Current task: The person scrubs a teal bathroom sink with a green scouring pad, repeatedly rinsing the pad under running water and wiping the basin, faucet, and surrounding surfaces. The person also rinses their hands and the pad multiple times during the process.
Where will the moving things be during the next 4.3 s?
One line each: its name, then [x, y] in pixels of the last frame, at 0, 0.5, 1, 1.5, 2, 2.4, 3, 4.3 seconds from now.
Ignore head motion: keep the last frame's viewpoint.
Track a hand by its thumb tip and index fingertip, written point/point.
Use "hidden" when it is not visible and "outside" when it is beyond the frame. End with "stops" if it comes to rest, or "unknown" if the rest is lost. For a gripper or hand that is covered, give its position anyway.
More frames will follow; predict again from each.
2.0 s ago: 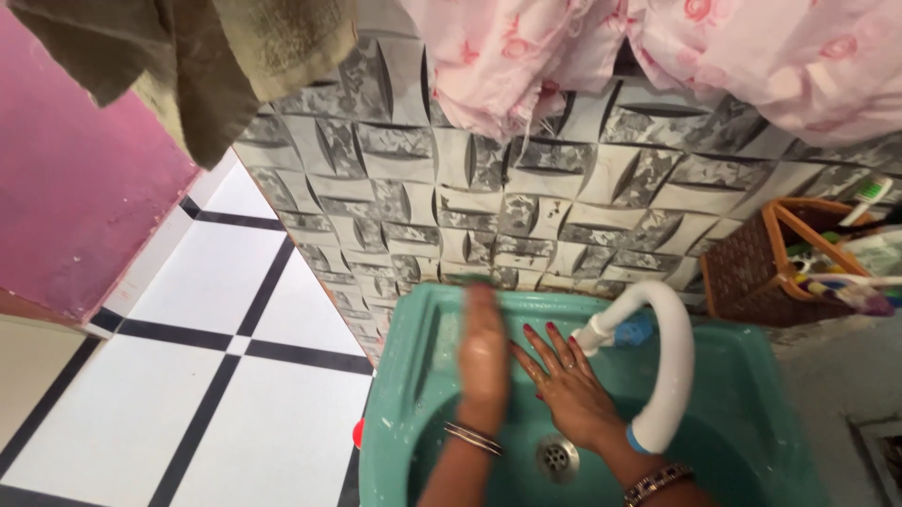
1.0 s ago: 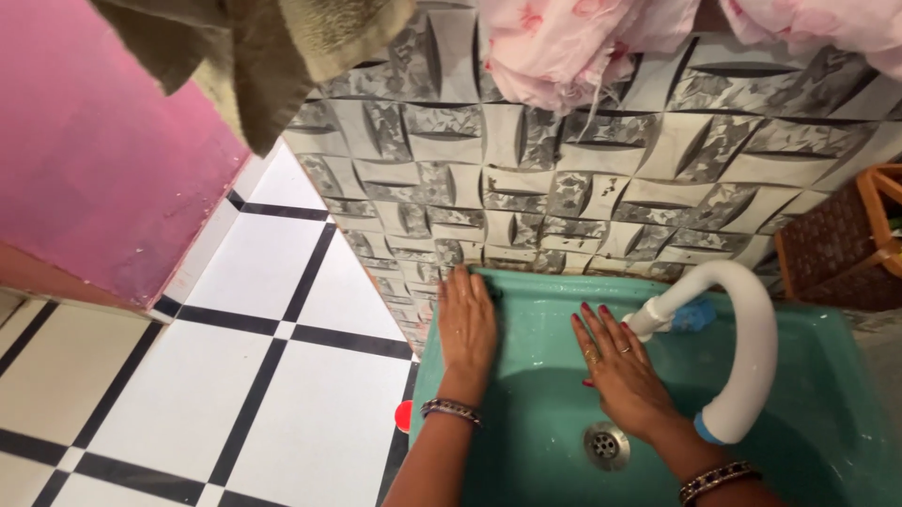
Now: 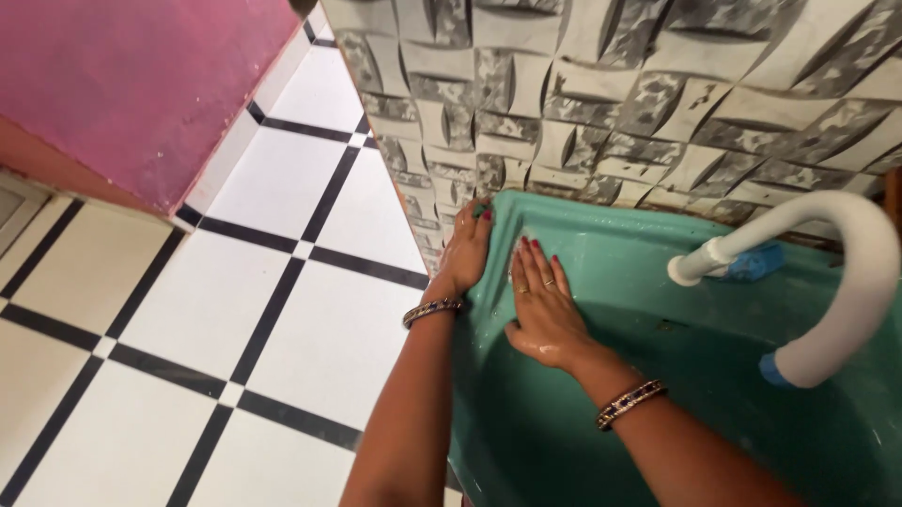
green scouring pad: [481, 211] [523, 297] [577, 406] outside outside outside [679, 495] [572, 363]
left hand: [489, 214]/[486, 196] [488, 337]/[493, 287] [486, 390]/[496, 333] outside outside outside outside/[700, 495] [568, 362]/[568, 355]
right hand: [510, 326]/[517, 251] [533, 280]/[536, 238] [505, 406]/[500, 359] outside outside outside/[839, 493] outside/[827, 482] [840, 462]/[881, 412]

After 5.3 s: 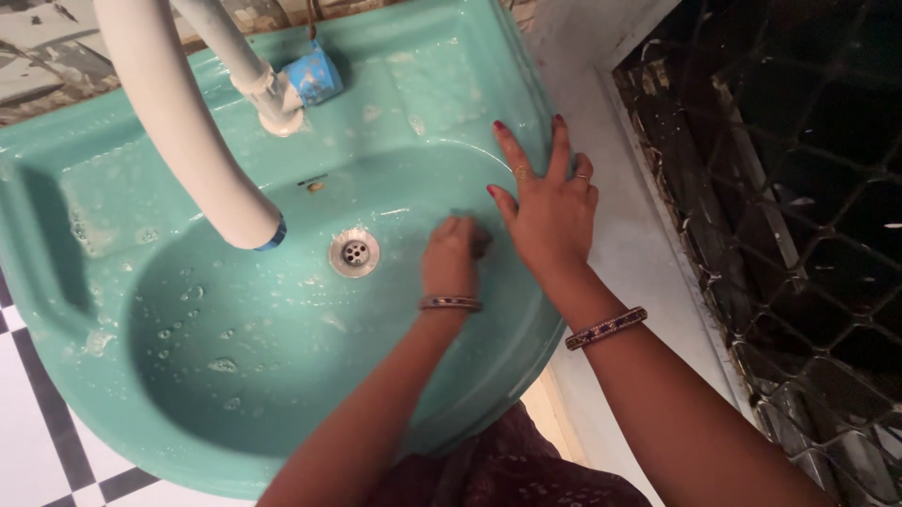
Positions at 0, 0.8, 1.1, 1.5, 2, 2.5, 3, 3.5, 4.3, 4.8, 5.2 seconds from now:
green scouring pad: [476, 235] [403, 202] [493, 259] [232, 310] [490, 340] [535, 326] hidden hidden [394, 44] hidden hidden
left hand: [473, 244]/[476, 241] [405, 219]/[411, 210] [485, 265]/[492, 260] [229, 326]/[232, 325] [497, 348]/[497, 337] [542, 375]/[537, 324] [574, 115]/[563, 97] [554, 62]/[554, 58] [425, 101]/[416, 40] [424, 114]/[368, 60] [394, 143]/[361, 79]
right hand: [494, 191]/[499, 125] [501, 173]/[499, 123] [504, 175]/[500, 126] [501, 185]/[500, 133] [539, 228]/[539, 168] [616, 232]/[597, 200] [573, 183]/[588, 147] [523, 110]/[571, 57] [500, 61]/[510, 6] [500, 67]/[496, 14] [497, 61]/[499, 16]

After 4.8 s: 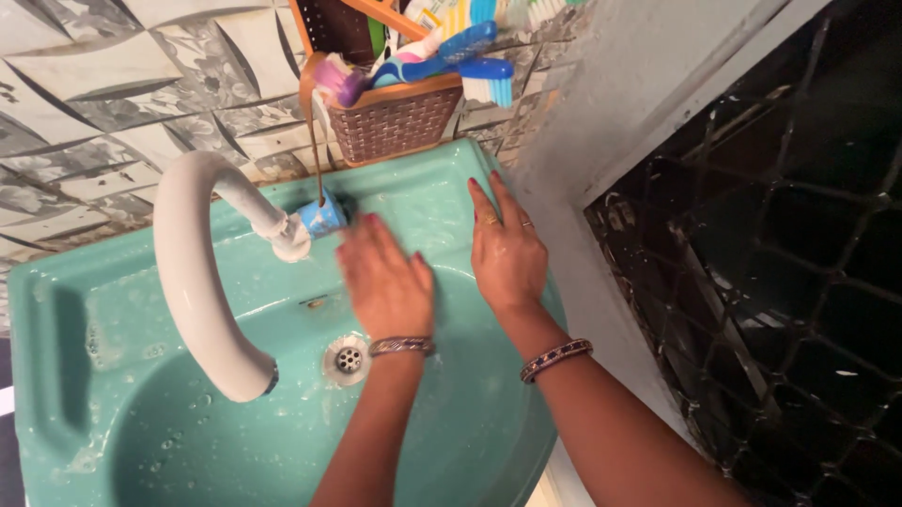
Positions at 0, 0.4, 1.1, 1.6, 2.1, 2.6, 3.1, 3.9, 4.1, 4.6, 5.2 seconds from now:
green scouring pad: hidden hidden hidden hidden hidden [126, 321] [400, 232] [427, 223] [414, 240] [370, 295] [312, 368]
blue tap handle: [323, 215] [323, 215] [323, 215] [323, 215] [323, 215] [323, 215] [323, 215] [323, 215] [323, 215] [323, 215] [331, 238]
left hand: [414, 255]/[368, 215] [385, 280]/[360, 230] [301, 306]/[304, 286] [211, 290]/[135, 273] [202, 306]/[132, 285] [176, 330]/[104, 322] [401, 261]/[394, 232] [460, 265]/[434, 215] [371, 315]/[353, 277] [319, 317]/[302, 298] [275, 345]/[306, 333]
right hand: [477, 220]/[473, 184] [475, 216]/[476, 185] [364, 295]/[374, 240] [357, 305]/[359, 236] [346, 302]/[361, 225] [369, 296]/[354, 229] [445, 223]/[438, 189] [451, 200]/[469, 151] [452, 228]/[469, 167] [405, 273]/[405, 216] [331, 265]/[315, 254]

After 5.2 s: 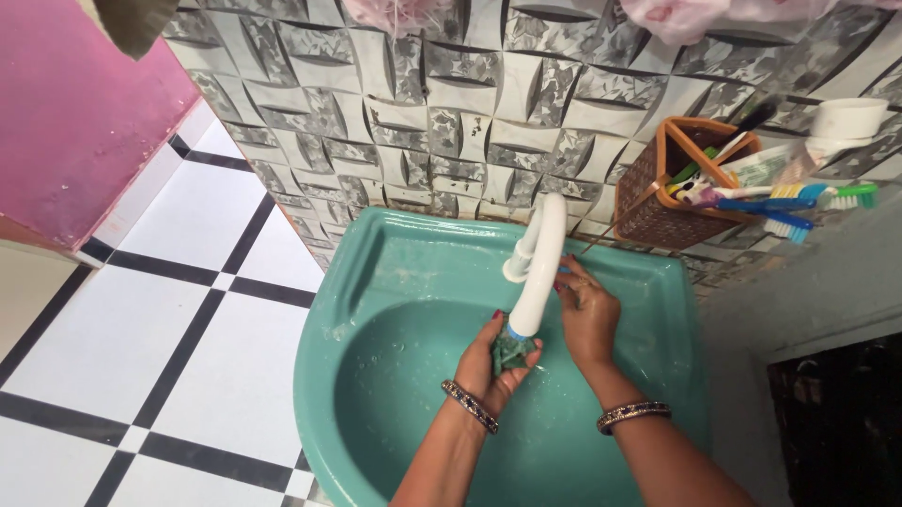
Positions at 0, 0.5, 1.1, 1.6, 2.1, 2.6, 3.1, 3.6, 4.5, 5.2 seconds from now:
green scouring pad: [510, 352] [497, 343] hidden hidden hidden hidden [453, 257] hidden hidden [415, 249]
left hand: [498, 322]/[516, 326] [487, 316]/[498, 314] [581, 324]/[610, 319] [614, 268]/[602, 265] [535, 189]/[552, 223] [554, 252]/[544, 243] [470, 275]/[444, 246] [449, 288]/[435, 255] [475, 276]/[463, 231] [433, 276]/[417, 247]
right hand: [563, 291]/[557, 277] [568, 258]/[569, 243] [531, 270]/[512, 280] [565, 296]/[524, 302] [532, 222]/[531, 246] [524, 234]/[535, 231] [494, 309]/[494, 302] [527, 326]/[563, 275] [537, 325]/[547, 279] [539, 323]/[548, 284]

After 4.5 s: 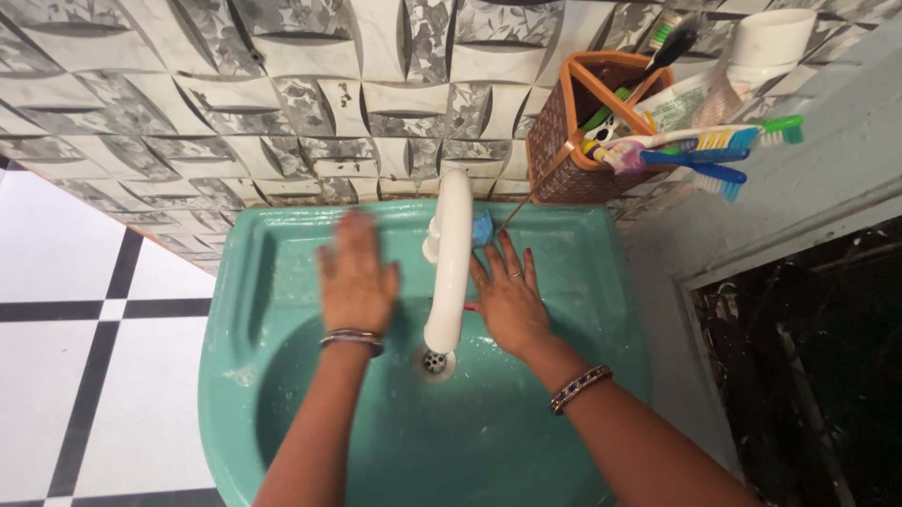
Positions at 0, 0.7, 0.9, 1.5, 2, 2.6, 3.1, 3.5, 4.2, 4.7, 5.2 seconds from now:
green scouring pad: hidden [314, 252] [326, 308] [250, 218] [240, 264] [225, 408] outside [422, 499] [441, 474] [481, 434] [515, 401]
left hand: [390, 267]/[365, 219] [342, 278]/[315, 249] [303, 321]/[310, 294] [269, 220]/[230, 222] [253, 284]/[225, 252] [247, 428]/[235, 402] outside outside [429, 490]/[433, 476] [370, 425]/[368, 412] [506, 410]/[504, 404]
right hand: [468, 304]/[469, 252] [470, 300]/[471, 257] [425, 336]/[413, 287] [327, 319]/[295, 268] [334, 321]/[276, 264] [265, 426]/[246, 361] outside outside [528, 504]/[530, 502] [575, 418]/[570, 383] [578, 381]/[593, 329]

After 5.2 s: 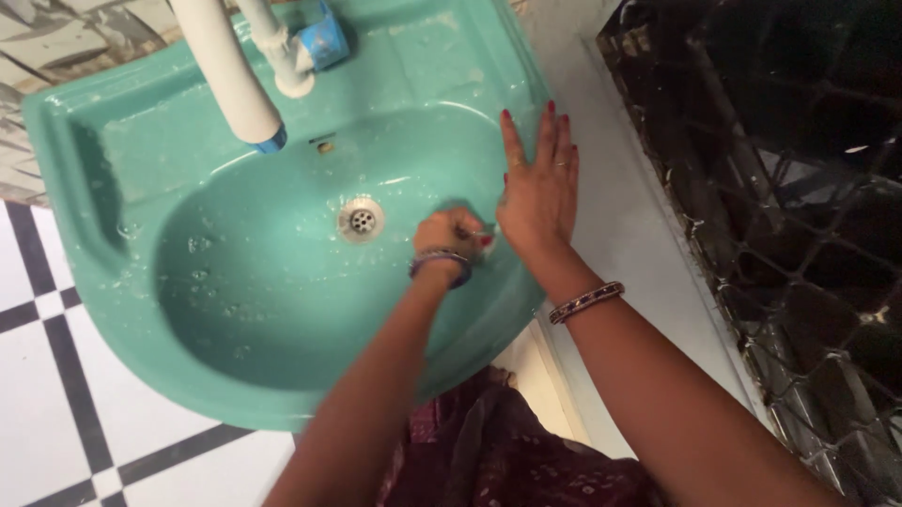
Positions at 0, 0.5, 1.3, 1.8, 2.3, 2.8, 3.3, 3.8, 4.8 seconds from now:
green scouring pad: [472, 235] [368, 219] [397, 197] [420, 219] [515, 237] [553, 179] hidden hidden [426, 48]
left hand: [465, 247]/[463, 242] [371, 216]/[369, 211] [416, 216]/[406, 201] [423, 226]/[425, 220] [514, 232]/[509, 223] [555, 178]/[560, 157] [562, 52]/[544, 40] [546, 58]/[557, 36] [430, 61]/[435, 43]
right hand: [512, 179]/[508, 110] [503, 162]/[500, 91] [493, 143]/[492, 77] [494, 137]/[494, 74] [524, 108]/[505, 88] [588, 91]/[572, 66] [581, 83]/[582, 63] [564, 82]/[568, 49] [518, 41]/outside

